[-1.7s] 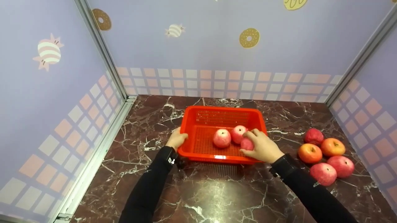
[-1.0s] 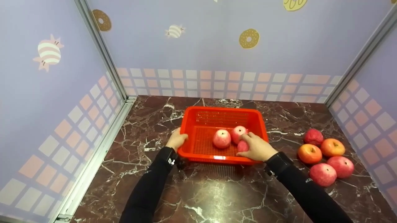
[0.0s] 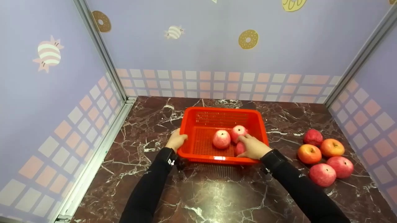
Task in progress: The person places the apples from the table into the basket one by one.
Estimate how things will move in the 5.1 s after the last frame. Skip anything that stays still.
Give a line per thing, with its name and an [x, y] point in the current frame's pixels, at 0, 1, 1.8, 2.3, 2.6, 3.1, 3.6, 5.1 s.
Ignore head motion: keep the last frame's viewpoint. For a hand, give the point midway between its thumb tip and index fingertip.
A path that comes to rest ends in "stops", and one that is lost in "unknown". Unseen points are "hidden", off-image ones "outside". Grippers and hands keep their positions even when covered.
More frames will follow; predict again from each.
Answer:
right hand: [235, 148] [235, 148] [236, 143] [238, 140] [240, 138] [258, 134] [282, 137] [317, 159]

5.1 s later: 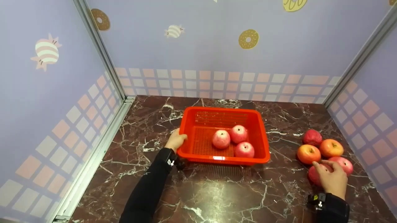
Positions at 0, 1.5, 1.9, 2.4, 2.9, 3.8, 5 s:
pinkish-red apple: [320, 175] [319, 174] [319, 175] [320, 173] [321, 171] [317, 158] [293, 136]

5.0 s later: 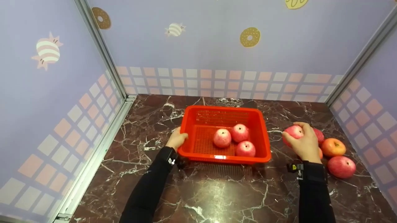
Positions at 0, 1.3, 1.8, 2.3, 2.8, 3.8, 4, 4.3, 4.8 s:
pinkish-red apple: [294, 136] [257, 121] [237, 119] [217, 121] [202, 126] [196, 135] [197, 140] [198, 144] [200, 146]
right hand: [286, 126] [249, 114] [229, 114] [208, 117] [192, 122] [187, 135] [188, 138] [189, 142] [192, 143]

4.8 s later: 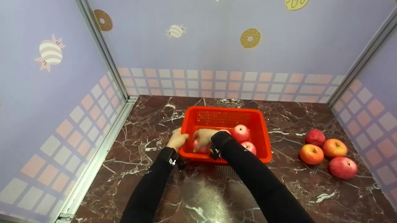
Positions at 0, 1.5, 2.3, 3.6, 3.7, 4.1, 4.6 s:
right hand: [192, 144] [198, 137] [210, 124] [245, 113] [247, 112] [267, 113] [288, 121]

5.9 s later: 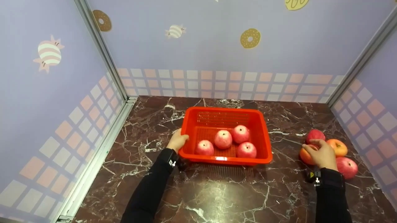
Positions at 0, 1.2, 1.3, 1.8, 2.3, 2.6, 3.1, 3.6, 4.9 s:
orange-red apple: [310, 154] [309, 154] [309, 154] [310, 153] [311, 153] [310, 153] [308, 151] [306, 147] [290, 139]
right hand: [303, 140] [300, 143] [300, 143] [302, 143] [304, 143] [303, 142] [302, 140] [301, 136] [283, 129]

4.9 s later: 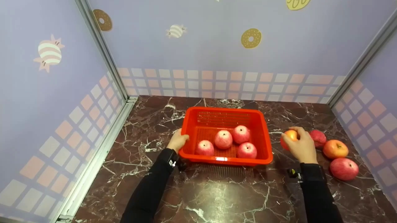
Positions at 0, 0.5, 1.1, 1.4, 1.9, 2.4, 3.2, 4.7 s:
orange-red apple: [290, 139] [278, 137] [260, 137] [249, 140] [234, 145] [228, 148] [222, 150] [222, 151]
right hand: [284, 129] [271, 128] [253, 129] [240, 134] [225, 140] [219, 144] [221, 144] [226, 139]

